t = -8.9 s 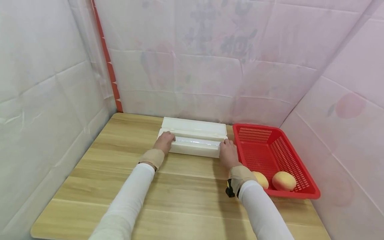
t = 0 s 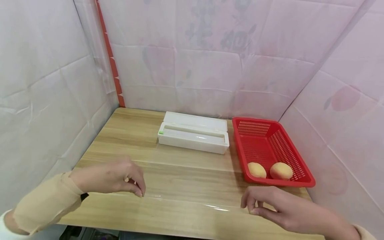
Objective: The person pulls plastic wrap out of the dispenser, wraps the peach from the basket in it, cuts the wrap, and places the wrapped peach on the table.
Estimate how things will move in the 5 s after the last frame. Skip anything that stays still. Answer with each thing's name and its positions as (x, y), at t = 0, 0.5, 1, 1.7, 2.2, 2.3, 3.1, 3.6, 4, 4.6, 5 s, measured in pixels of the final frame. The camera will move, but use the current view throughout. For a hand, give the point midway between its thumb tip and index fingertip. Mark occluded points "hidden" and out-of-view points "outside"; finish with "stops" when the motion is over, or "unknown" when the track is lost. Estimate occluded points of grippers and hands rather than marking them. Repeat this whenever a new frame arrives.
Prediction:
clear plastic wrap sheet: (193, 175) (192, 182) (190, 186) stops
yellow peach: (256, 171) (256, 171) (256, 171) (256, 171) (256, 171) (256, 171) (256, 171) (256, 171) (255, 169) (255, 164) (255, 158)
left hand: (145, 200) (148, 218) (151, 225) (152, 225) (156, 224) (156, 224) (174, 195) (180, 200) (179, 204) stops
right hand: (261, 219) (246, 235) (237, 238) outside outside outside (231, 220) (256, 170) (264, 169) (263, 165) (263, 159)

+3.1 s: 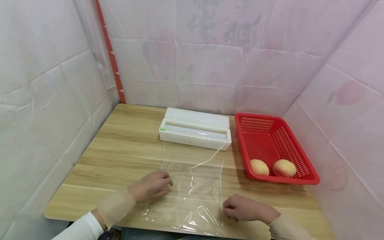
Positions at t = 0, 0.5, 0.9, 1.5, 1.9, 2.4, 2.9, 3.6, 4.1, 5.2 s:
clear plastic wrap sheet: (191, 185) (192, 183) (192, 183) (192, 183) (192, 183) (192, 183) (192, 183) (192, 183) (192, 183) (192, 176)
yellow peach: (259, 168) (259, 168) (258, 166) (258, 161) (258, 155) (230, 164) (197, 185) (191, 192) stops
left hand: (175, 192) (181, 197) (180, 201) (181, 201) (180, 202) (180, 201) (180, 201) (181, 201) (177, 203) (170, 215)
right hand: (233, 218) (259, 168) (267, 167) (266, 162) (266, 156) (240, 165) (205, 187) (197, 194) (197, 193) (218, 226)

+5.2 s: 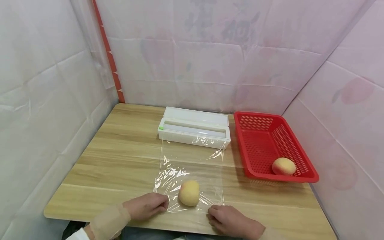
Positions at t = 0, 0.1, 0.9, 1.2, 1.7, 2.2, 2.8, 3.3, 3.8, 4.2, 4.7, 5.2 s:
clear plastic wrap sheet: (190, 175) (190, 173) (190, 172) (190, 171) (189, 170) (190, 170) (190, 167) (192, 164) (192, 164) (192, 163) (192, 160) (192, 157)
yellow peach: (189, 193) (189, 193) (189, 193) (189, 193) (190, 193) (190, 192) (190, 186) (190, 183) (190, 180) (190, 177) (192, 178) (190, 173)
left hand: (170, 214) (170, 212) (166, 210) (165, 207) (198, 202) (200, 193) (200, 183) (200, 176) (200, 173) (195, 164) (200, 179) (198, 174)
right hand: (217, 225) (217, 223) (219, 214) (219, 210) (219, 208) (219, 205) (220, 193) (197, 204) (198, 194) (199, 187) (200, 182) (199, 176)

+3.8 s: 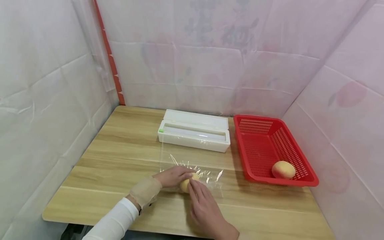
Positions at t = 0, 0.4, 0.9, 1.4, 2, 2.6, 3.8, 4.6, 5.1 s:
clear plastic wrap sheet: (191, 166) (192, 166) (192, 163) (192, 160) (192, 156) (192, 154) (192, 151) stops
yellow peach: (190, 183) (190, 180) (191, 181) (190, 176) (189, 172) (190, 167) (193, 159) (193, 154) (193, 154)
left hand: (199, 175) (194, 167) (199, 181) (198, 176) (197, 171) (197, 168) (200, 159) (199, 153) (200, 154)
right hand: (197, 197) (198, 190) (200, 185) (199, 178) (197, 173) (198, 168) (201, 168) (202, 156) (202, 160)

